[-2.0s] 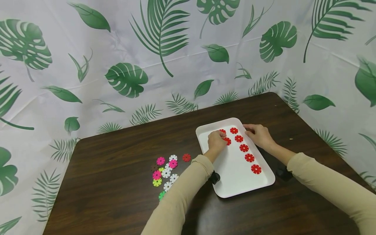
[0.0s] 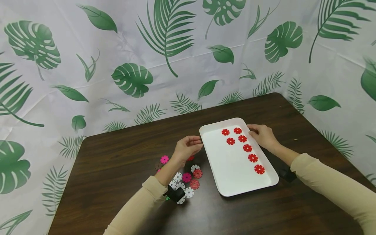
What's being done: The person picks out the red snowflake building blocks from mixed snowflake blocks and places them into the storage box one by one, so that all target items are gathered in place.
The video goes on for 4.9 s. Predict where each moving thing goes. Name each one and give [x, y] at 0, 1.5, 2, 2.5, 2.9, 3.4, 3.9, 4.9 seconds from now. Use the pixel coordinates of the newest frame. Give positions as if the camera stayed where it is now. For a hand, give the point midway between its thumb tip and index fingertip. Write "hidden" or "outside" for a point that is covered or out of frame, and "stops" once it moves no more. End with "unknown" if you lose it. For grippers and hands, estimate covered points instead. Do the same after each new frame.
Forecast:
red snowflake block: [190, 157] [190, 157] [190, 157] [190, 156] [190, 157] [191, 157] [190, 157] [200, 149]
left hand: [203, 142] [191, 155] [192, 156] [193, 156] [193, 157] [193, 157] [193, 157] [202, 147]

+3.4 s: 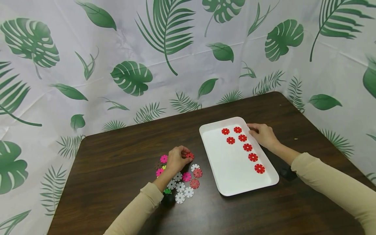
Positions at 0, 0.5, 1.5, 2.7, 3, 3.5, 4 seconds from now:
red snowflake block: [190, 156] [190, 156] [200, 147] [237, 148] [237, 150] stops
left hand: [193, 156] [192, 156] [201, 146] [239, 146] [239, 148] [236, 148] [235, 147]

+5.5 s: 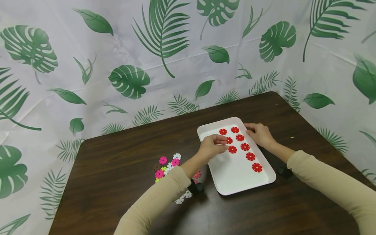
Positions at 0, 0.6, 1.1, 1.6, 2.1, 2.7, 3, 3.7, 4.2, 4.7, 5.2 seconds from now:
left hand: [229, 144] [211, 149] [203, 156] [197, 162] [196, 166] [197, 170] [198, 170] [199, 172] [199, 172] [199, 172] [198, 168]

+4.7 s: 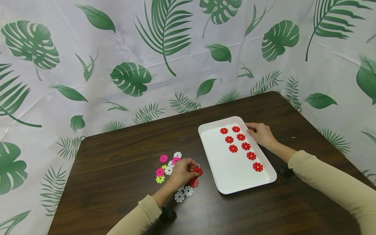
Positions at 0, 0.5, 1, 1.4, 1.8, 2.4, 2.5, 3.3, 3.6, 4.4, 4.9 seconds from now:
red snowflake block: [198, 172] [198, 169] [204, 157] [230, 156] [239, 158] stops
left hand: [200, 171] [199, 167] [205, 155] [230, 154] [240, 156] [242, 156] [242, 156] [240, 155] [239, 154] [229, 150] [208, 162]

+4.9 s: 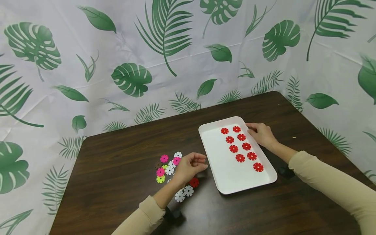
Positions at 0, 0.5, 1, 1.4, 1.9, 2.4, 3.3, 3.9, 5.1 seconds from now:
red snowflake block: [194, 183] [194, 183] [194, 183] [194, 182] [194, 183] [194, 183] [196, 181] [198, 173] [244, 166]
left hand: [208, 162] [198, 176] [196, 180] [197, 182] [196, 182] [196, 183] [198, 182] [199, 172] [246, 165]

